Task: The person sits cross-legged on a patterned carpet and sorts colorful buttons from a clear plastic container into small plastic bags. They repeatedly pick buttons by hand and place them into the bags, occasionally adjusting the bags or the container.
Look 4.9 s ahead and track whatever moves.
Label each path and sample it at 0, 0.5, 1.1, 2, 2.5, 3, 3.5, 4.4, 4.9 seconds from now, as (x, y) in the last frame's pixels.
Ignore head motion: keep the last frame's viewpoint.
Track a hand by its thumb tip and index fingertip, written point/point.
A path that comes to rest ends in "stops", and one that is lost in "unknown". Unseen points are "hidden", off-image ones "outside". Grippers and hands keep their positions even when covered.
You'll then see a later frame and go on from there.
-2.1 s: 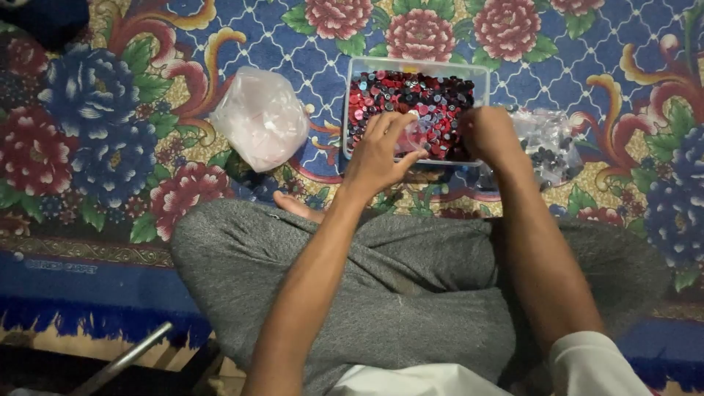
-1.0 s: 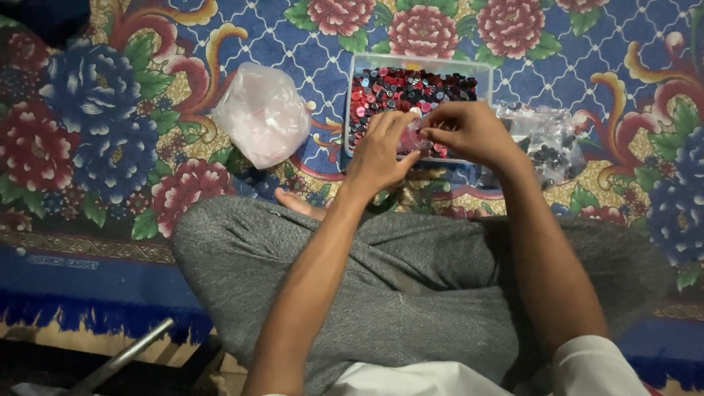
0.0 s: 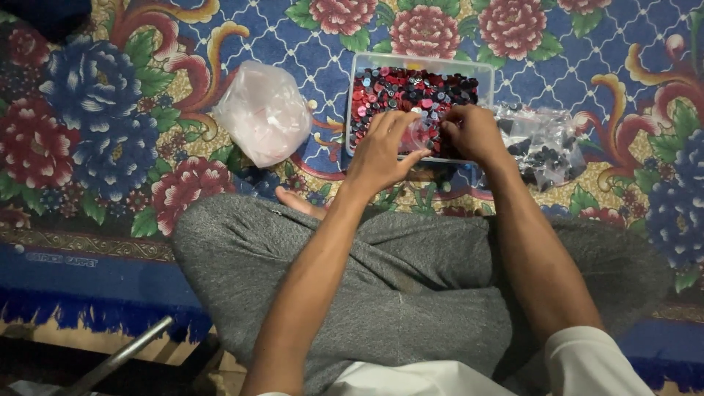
right hand: (444, 129)/(442, 126) (447, 127)/(443, 120) (435, 124)/(430, 115) (441, 123)/(442, 116) (440, 125)/(443, 119) (417, 135)/(414, 123) (447, 118)/(439, 106) (436, 117)/(436, 111) (424, 133)/(423, 127)

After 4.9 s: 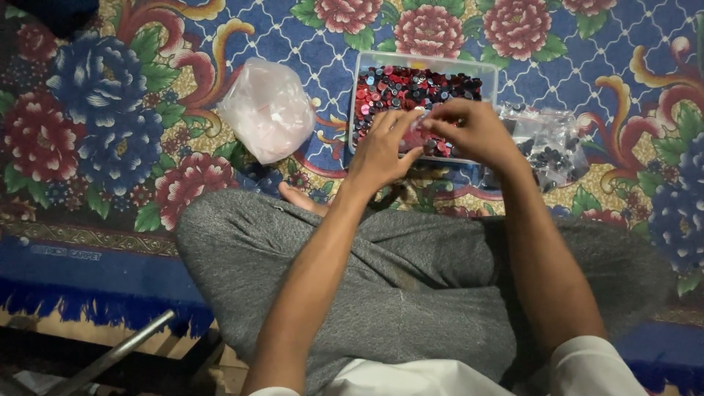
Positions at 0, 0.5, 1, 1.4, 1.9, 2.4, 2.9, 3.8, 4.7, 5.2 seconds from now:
right hand: (426, 132)/(425, 126) (439, 133)/(435, 123) (443, 127)/(442, 121) (425, 145)/(422, 137) (434, 132)/(430, 121) (432, 130)/(433, 125) (435, 128)/(432, 125) (432, 123)/(432, 119) (436, 116)/(437, 113) (428, 122)/(426, 116)

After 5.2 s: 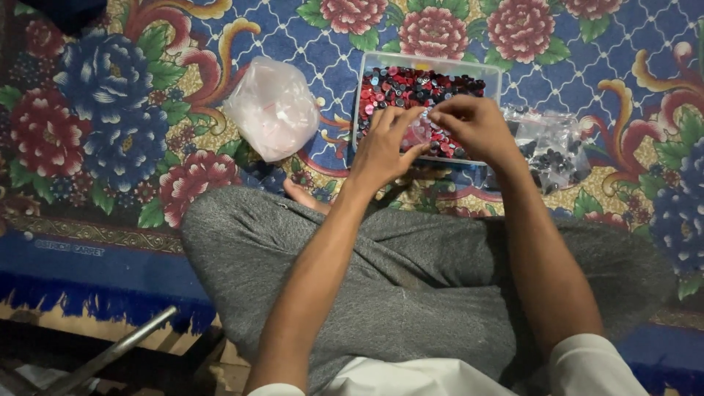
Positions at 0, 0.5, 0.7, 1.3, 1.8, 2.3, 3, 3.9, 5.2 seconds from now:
right hand: (432, 121)/(430, 115) (435, 128)/(432, 127) (436, 129)/(435, 126) (430, 131)/(431, 124) (442, 113)/(441, 103) (436, 121)/(433, 115) (432, 119)/(430, 110) (437, 123)/(433, 115) (429, 134)/(425, 131)

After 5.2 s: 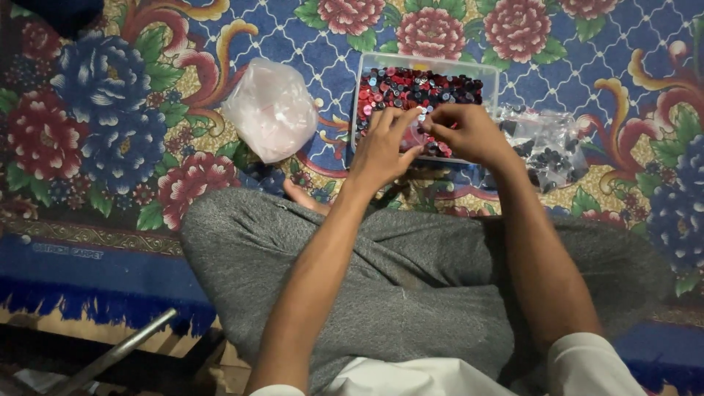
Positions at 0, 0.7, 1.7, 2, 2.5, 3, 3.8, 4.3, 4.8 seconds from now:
right hand: (427, 134)/(423, 131) (438, 135)/(434, 125) (431, 139)/(433, 129) (432, 139)/(434, 134) (436, 134)/(430, 127) (441, 131)/(438, 126) (447, 127)/(447, 117) (436, 124)/(432, 110) (438, 116)/(432, 108)

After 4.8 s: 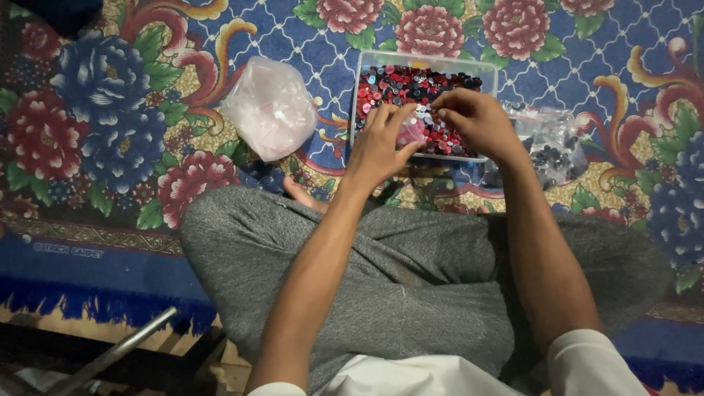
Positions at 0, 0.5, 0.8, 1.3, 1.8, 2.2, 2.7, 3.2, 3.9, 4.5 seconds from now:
small clear plastic bag for buttons: (411, 130) (429, 125) (509, 119) (544, 126) (550, 121) stops
small clear plastic bag for buttons: hidden hidden hidden hidden hidden hidden (349, 88) (420, 114) (411, 120) (379, 90)
left hand: (419, 146)/(416, 106) (421, 151)/(420, 108) (414, 134)/(417, 108) (298, 80)/(299, 73) (292, 132)/(285, 99) (270, 118)/(274, 103) (351, 80)/(346, 66) (416, 111)/(411, 109) (412, 140)/(423, 94) (397, 98)/(385, 67)
right hand: (437, 114)/(431, 106) (444, 125)/(439, 115) (526, 100)/(525, 96) (543, 159)/(545, 152) (573, 135)/(565, 132) (583, 140)/(577, 135) (526, 128)/(517, 115) (419, 117)/(421, 110) (418, 118)/(420, 122) (404, 118)/(400, 105)

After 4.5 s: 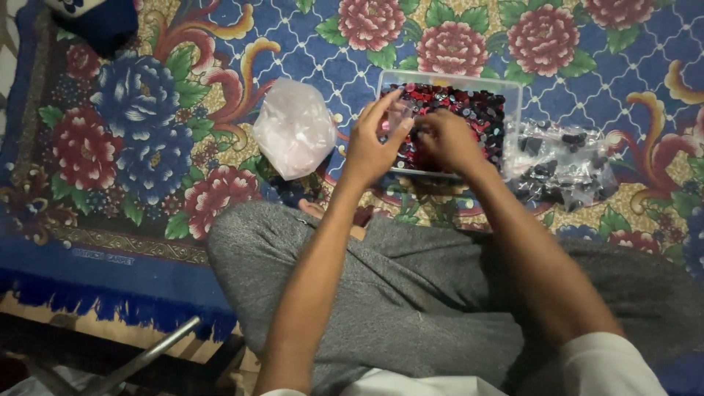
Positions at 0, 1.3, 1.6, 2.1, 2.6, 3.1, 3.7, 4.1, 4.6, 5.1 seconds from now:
small clear plastic bag for buttons: (396, 117) (414, 135) (415, 132) (401, 125) (410, 132) (413, 133) (397, 126) (400, 129) (414, 136) (410, 132)
left hand: (413, 125)/(402, 94) (426, 151)/(426, 113) (424, 147)/(426, 107) (417, 128)/(406, 98) (424, 144)/(418, 108) (422, 148)/(421, 111) (420, 131)/(404, 97) (420, 135)/(407, 99) (427, 151)/(426, 111) (422, 148)/(419, 110)
right hand: (421, 138)/(418, 125) (444, 132)/(443, 124) (433, 129)/(433, 118) (424, 137)/(415, 125) (427, 135)/(428, 128) (433, 123)/(434, 118) (421, 143)/(416, 134) (440, 119)/(441, 113) (432, 131)/(429, 126) (430, 128)/(424, 120)

